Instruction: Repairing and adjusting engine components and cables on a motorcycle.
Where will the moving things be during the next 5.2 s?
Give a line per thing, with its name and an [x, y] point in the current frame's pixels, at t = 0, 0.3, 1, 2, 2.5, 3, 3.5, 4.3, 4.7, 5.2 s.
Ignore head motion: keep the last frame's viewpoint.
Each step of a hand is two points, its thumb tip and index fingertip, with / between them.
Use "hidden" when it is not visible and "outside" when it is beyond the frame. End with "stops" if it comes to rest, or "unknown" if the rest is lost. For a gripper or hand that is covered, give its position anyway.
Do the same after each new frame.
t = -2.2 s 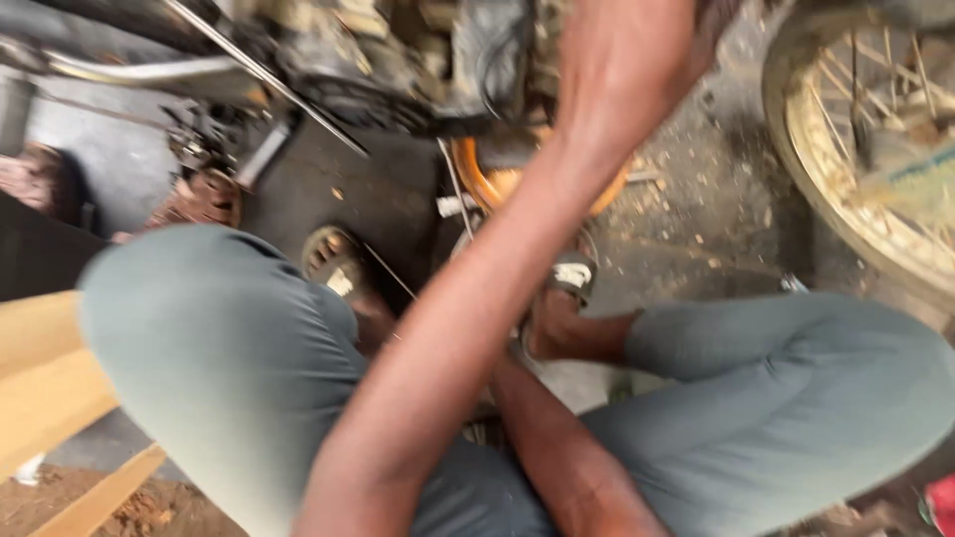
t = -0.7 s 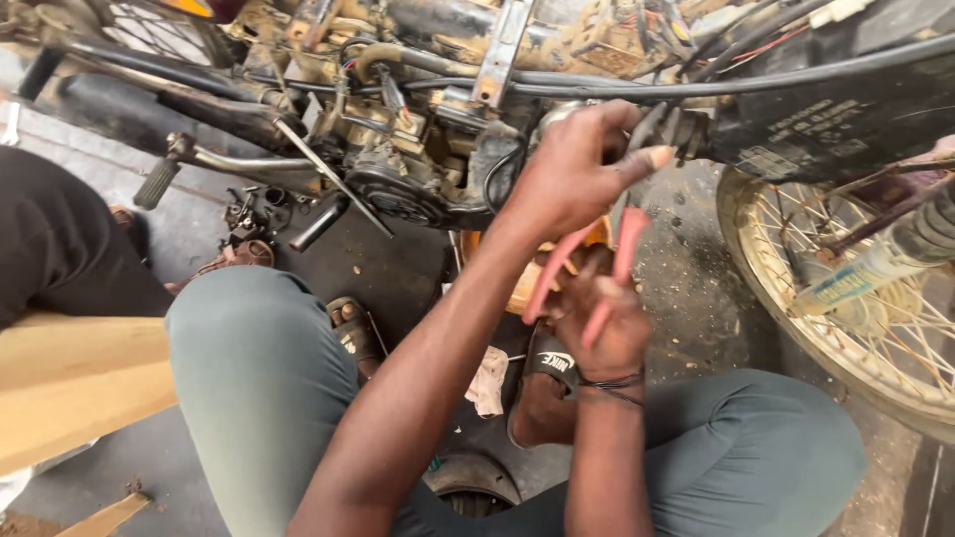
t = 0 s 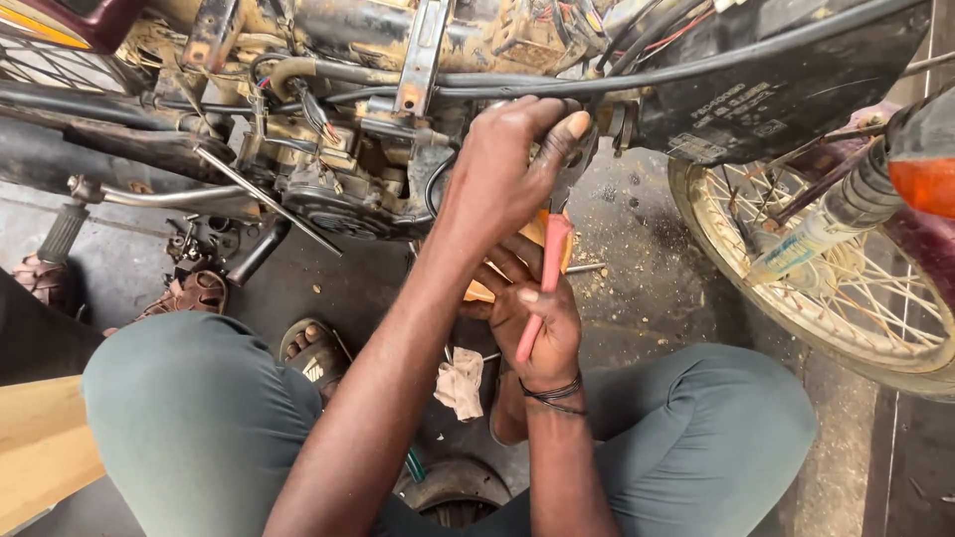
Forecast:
red-handled pliers: [555, 239] [558, 233] [534, 247] [619, 258] [471, 333] [405, 318] [388, 326] [450, 457] [460, 446] [460, 446]
black cable with brass fitting: [597, 72] [597, 72] [597, 72] [597, 72] [573, 117] [568, 103] [570, 112] [582, 119] [576, 117] [586, 122]
left hand: [583, 119]/[566, 110] [587, 126]/[564, 112] [570, 178]/[576, 102] [555, 128]/[560, 110] [567, 139]/[556, 116] [578, 128]/[556, 132] [576, 135]/[549, 119] [589, 140]/[559, 142] [575, 143]/[552, 138] [587, 140]/[559, 131]
right hand: [531, 294]/[502, 229] [536, 282]/[506, 218] [507, 241]/[508, 189] [614, 279]/[557, 231] [439, 316]/[437, 298] [409, 340]/[403, 310] [412, 367]/[408, 334] [424, 333]/[433, 311] [452, 299]/[463, 287] [585, 179]/[594, 128]

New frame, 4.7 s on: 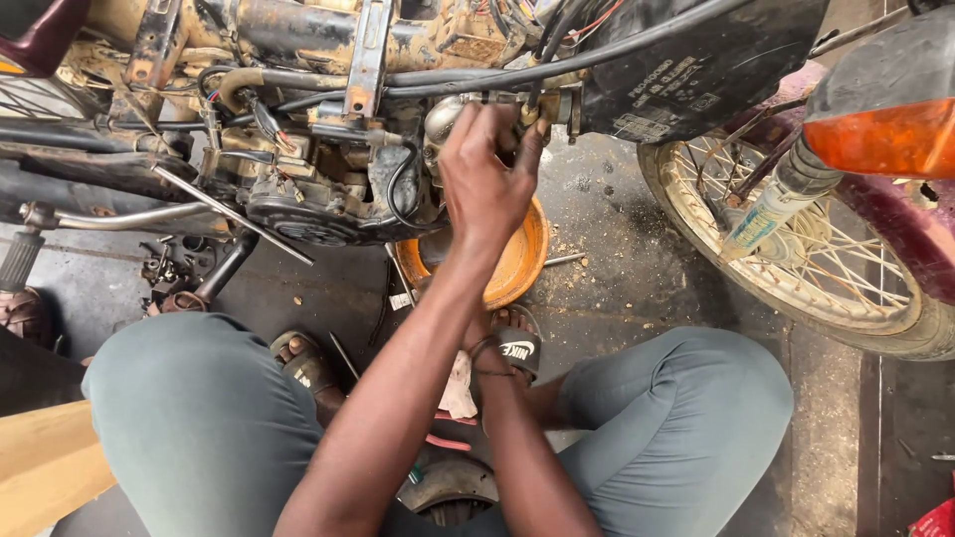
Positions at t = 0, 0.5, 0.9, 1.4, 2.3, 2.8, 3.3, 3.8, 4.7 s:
left hand: [537, 125]/[515, 123] [546, 120]/[519, 114] [549, 119]/[521, 103] [541, 126]/[510, 113] [541, 124]/[513, 126] [540, 124]/[514, 130] [541, 129]/[513, 134] [541, 124]/[514, 130] [549, 120]/[519, 126]
right hand: [440, 295]/[449, 283] [550, 161]/[553, 109] [550, 175]/[558, 122] [548, 185]/[556, 129] [545, 189]/[558, 122] [544, 194]/[557, 125] [545, 191]/[558, 125] [545, 189]/[558, 126] [555, 187]/[565, 128]

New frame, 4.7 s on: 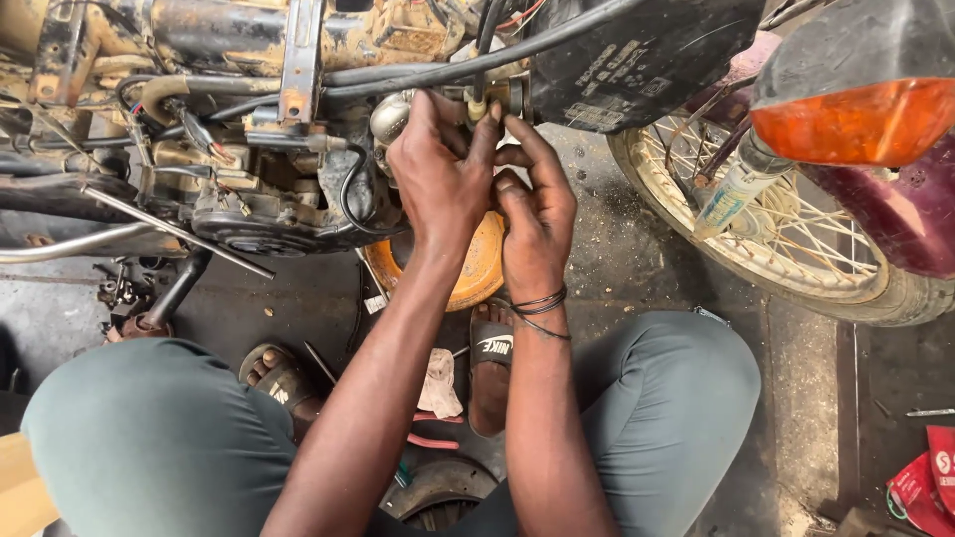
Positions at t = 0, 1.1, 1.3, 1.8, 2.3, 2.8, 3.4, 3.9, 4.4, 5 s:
black cable with brass fitting: [477, 94] [484, 96] [487, 99] [483, 100] [481, 105] [483, 100] [470, 100] [470, 88] [452, 79] [466, 95]
left hand: [491, 113]/[461, 122] [494, 120]/[465, 113] [497, 126]/[474, 122] [490, 124]/[468, 121] [492, 124]/[467, 131] [490, 124]/[462, 130] [490, 121]/[454, 116] [483, 118]/[457, 115] [477, 103]/[450, 115] [424, 85]/[419, 88]
right hand: [504, 182]/[508, 120] [510, 185]/[514, 130] [509, 187]/[512, 133] [509, 190]/[509, 134] [506, 194]/[508, 138] [505, 193]/[499, 147] [507, 187]/[502, 148] [506, 184]/[506, 149] [497, 181]/[497, 142] [454, 161]/[466, 122]

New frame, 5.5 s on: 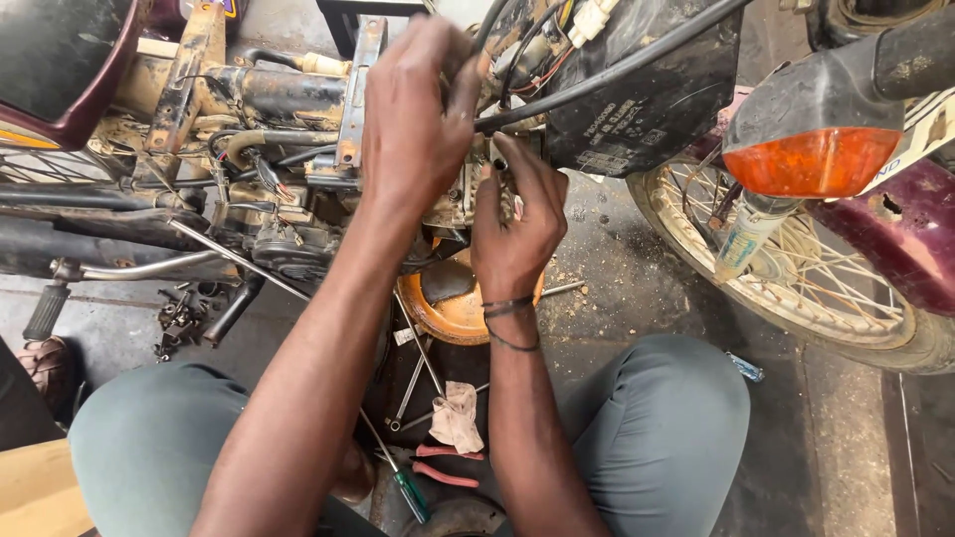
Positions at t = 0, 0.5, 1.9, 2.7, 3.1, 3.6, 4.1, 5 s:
black cable with brass fitting: [483, 37] [458, 32] [515, 61] [467, 86] [501, 84] [518, 101] [520, 110] [510, 102]
long grey cable: [575, 91] [570, 103] [597, 26] [540, 38] [539, 45] [534, 53] [519, 61] [487, 77]
left hand: [485, 63]/[470, 56] [463, 32]/[438, 13] [491, 99]/[488, 83] [444, 101]/[445, 96] [490, 119]/[488, 97] [502, 127]/[501, 96] [510, 131]/[507, 101] [507, 135]/[497, 113]
right hand: [490, 168]/[500, 136] [495, 118]/[497, 118] [544, 117]/[602, 15] [524, 174]/[514, 151] [501, 186]/[506, 151] [489, 169]/[500, 140] [492, 157]/[503, 143] [497, 148]/[503, 150]

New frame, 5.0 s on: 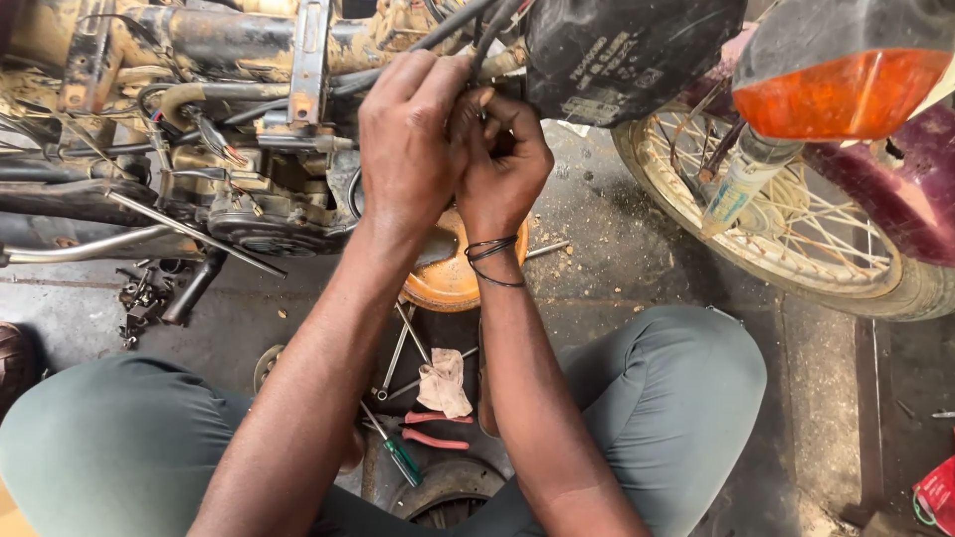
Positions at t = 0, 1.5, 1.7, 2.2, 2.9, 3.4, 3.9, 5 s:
black cable with brass fitting: [480, 54] [480, 59] [489, 63] stops
long grey cable: [452, 24] [440, 37] [429, 41] hidden hidden [441, 46] [448, 48] [446, 32]
left hand: [478, 93]/[465, 66] [481, 88]/[463, 78] [477, 91]/[464, 85] [479, 103]/[463, 95] stops
right hand: [469, 108]/[476, 110] [472, 112]/[484, 103] [474, 114]/[485, 105] [478, 121]/[486, 121] [469, 123]/[487, 103] [470, 129]/[484, 108] [463, 123]/[484, 109] [465, 111]/[485, 117]

